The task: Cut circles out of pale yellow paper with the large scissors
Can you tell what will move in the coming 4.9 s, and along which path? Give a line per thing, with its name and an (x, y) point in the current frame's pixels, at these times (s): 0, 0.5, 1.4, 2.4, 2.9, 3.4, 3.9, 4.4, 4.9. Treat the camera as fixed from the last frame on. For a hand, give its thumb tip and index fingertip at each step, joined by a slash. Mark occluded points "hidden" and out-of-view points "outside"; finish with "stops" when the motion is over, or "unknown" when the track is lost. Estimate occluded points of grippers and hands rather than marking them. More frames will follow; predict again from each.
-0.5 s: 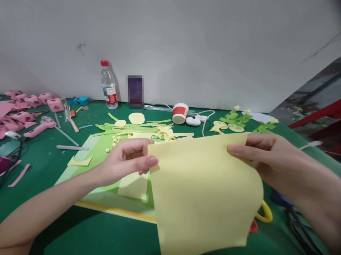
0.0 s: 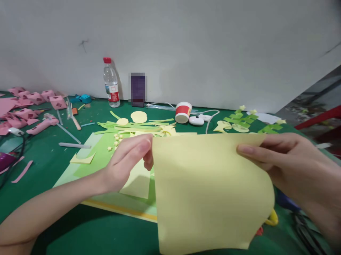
large pale yellow paper sheet: (210, 191) (209, 184) (209, 194) (212, 188) (208, 189) (207, 179) (213, 186) (214, 183) (215, 161)
left hand: (150, 141)/(147, 167) (150, 147)/(146, 167) (153, 146)/(146, 167) (153, 150)/(146, 169) (167, 147)/(147, 171) (155, 144)/(150, 173) (160, 150)/(150, 170) (162, 154)/(151, 174) (158, 151)/(155, 168)

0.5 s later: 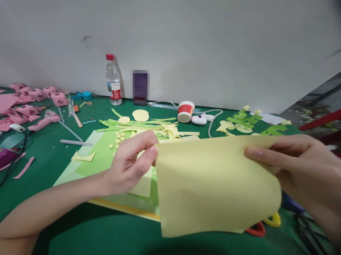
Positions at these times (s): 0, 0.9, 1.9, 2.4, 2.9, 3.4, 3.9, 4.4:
large pale yellow paper sheet: (216, 184) (216, 195) (219, 188) (216, 189) (215, 179) (219, 186) (221, 184) (222, 161)
left hand: (155, 145)/(151, 166) (158, 145)/(151, 166) (158, 148)/(150, 167) (172, 146)/(151, 170) (160, 142)/(154, 172) (165, 148)/(154, 169) (167, 153)/(155, 173) (162, 149)/(159, 167)
right hand: (235, 158)/(252, 160) (234, 151)/(244, 153) (244, 146)/(253, 143) unknown

